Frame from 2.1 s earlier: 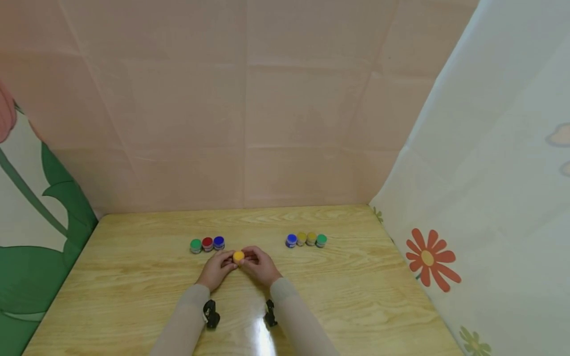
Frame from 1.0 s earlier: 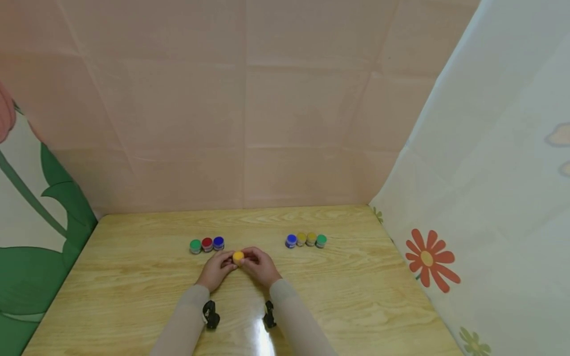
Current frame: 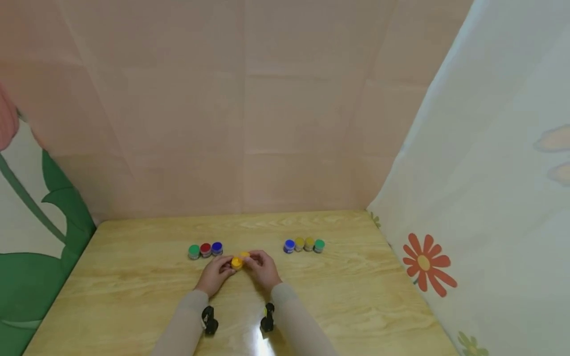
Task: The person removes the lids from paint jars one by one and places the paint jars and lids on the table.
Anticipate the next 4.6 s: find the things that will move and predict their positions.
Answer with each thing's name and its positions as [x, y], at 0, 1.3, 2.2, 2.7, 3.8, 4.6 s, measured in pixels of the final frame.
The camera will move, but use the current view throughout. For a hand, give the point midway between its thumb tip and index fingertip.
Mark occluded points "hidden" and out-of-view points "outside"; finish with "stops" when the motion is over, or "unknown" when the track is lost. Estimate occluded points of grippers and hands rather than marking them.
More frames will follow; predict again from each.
small yellow paint jar: [236, 264] [236, 252] [235, 246] stops
yellow paint jar lid: [245, 255] [245, 273] [237, 272] [237, 272] hidden hidden
left hand: [249, 264] [250, 254] [249, 254] [244, 257] [230, 252] [230, 253]
right hand: [261, 256] [258, 274] [250, 273] [251, 272] [241, 254] [242, 255]

